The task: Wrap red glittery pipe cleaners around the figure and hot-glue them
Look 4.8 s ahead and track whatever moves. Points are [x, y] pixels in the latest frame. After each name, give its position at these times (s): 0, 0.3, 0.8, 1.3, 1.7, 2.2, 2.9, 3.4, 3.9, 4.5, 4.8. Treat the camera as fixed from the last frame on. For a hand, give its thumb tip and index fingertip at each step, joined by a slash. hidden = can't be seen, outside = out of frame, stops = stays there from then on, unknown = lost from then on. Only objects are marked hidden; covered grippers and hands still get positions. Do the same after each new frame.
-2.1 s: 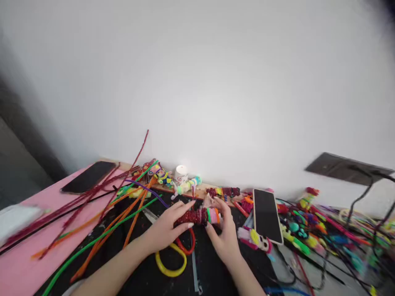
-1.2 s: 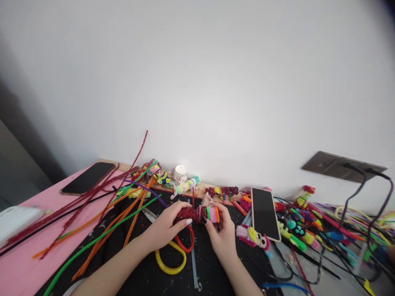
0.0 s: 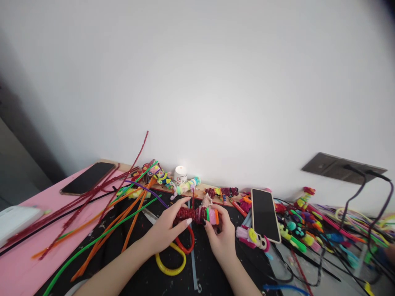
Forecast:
red glittery pipe-cleaner figure with striped top: [197, 215] [197, 216] [197, 217] [197, 217] [197, 217] [195, 214] [184, 202] [186, 206] [188, 210] [189, 215] [189, 214]
left hand: [189, 218]/[191, 199] [188, 220]/[190, 195] [187, 220]/[191, 197] [186, 221]/[191, 197] [186, 220]/[190, 197] [185, 214]/[189, 195] [177, 203]/[179, 208] [181, 206]/[179, 220] [183, 209]/[175, 229] [184, 211]/[171, 233] [183, 212]/[171, 233]
right hand: [208, 220]/[211, 207] [208, 221]/[210, 207] [207, 221]/[209, 208] [207, 220]/[208, 208] [207, 221]/[209, 208] [210, 220]/[212, 204] [203, 220]/[197, 216] [204, 217]/[199, 219] [204, 218]/[199, 222] stops

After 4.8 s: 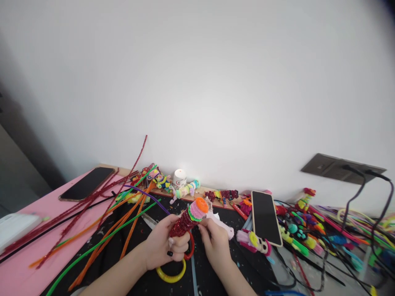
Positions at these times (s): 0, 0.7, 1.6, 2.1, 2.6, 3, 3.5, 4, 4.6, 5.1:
red glittery pipe-cleaner figure with striped top: [188, 219] [189, 220] [192, 225] [194, 231] [195, 235] [193, 233] [188, 223] [184, 213] [189, 219] [189, 220]
left hand: [182, 217]/[171, 239] [183, 217]/[170, 240] [181, 213]/[199, 214] [185, 227]/[198, 212] [185, 229]/[201, 214] [183, 225]/[199, 214] [181, 218]/[190, 222] [179, 213]/[167, 232] [184, 218]/[171, 241] [183, 218]/[171, 242]

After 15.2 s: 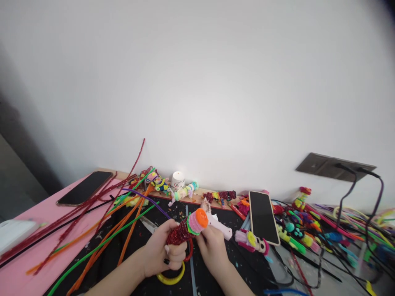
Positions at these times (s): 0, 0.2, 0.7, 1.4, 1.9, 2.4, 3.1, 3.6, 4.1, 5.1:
red glittery pipe-cleaner figure with striped top: [188, 228] [187, 228] [188, 230] [188, 231] [183, 208] [190, 209] [195, 216] [191, 211] [188, 206] [174, 196]
left hand: [181, 223]/[166, 246] [181, 223]/[166, 246] [181, 225]/[167, 247] [181, 224]/[166, 247] [177, 207]/[179, 224] [190, 222]/[191, 220] [194, 232]/[196, 222] [189, 219]/[180, 196] [181, 213]/[177, 194] [172, 201]/[164, 187]
right hand: [197, 228]/[192, 234] [197, 229]/[193, 234] [198, 229]/[193, 236] [198, 229]/[194, 238] [199, 227]/[194, 218] [202, 226]/[197, 218] [200, 228]/[197, 233] [203, 223]/[200, 229] [202, 224]/[198, 227] [213, 220]/[210, 206]

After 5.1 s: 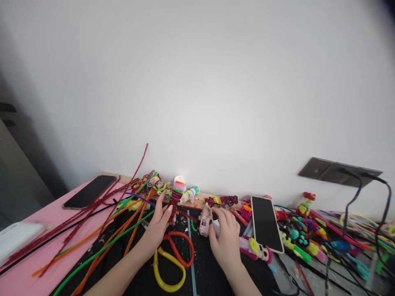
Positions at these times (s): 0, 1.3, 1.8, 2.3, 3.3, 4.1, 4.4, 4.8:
red glittery pipe-cleaner figure with striped top: [175, 200] [177, 204] [179, 208] [182, 208] [181, 208] [180, 209] [180, 208] hidden
left hand: [173, 205]/[166, 191] [174, 207]/[173, 195] stops
right hand: [214, 225]/[211, 211] [222, 213]/[204, 221] [204, 227]/[206, 227] [197, 231]/[201, 243] [198, 229]/[202, 245] stops

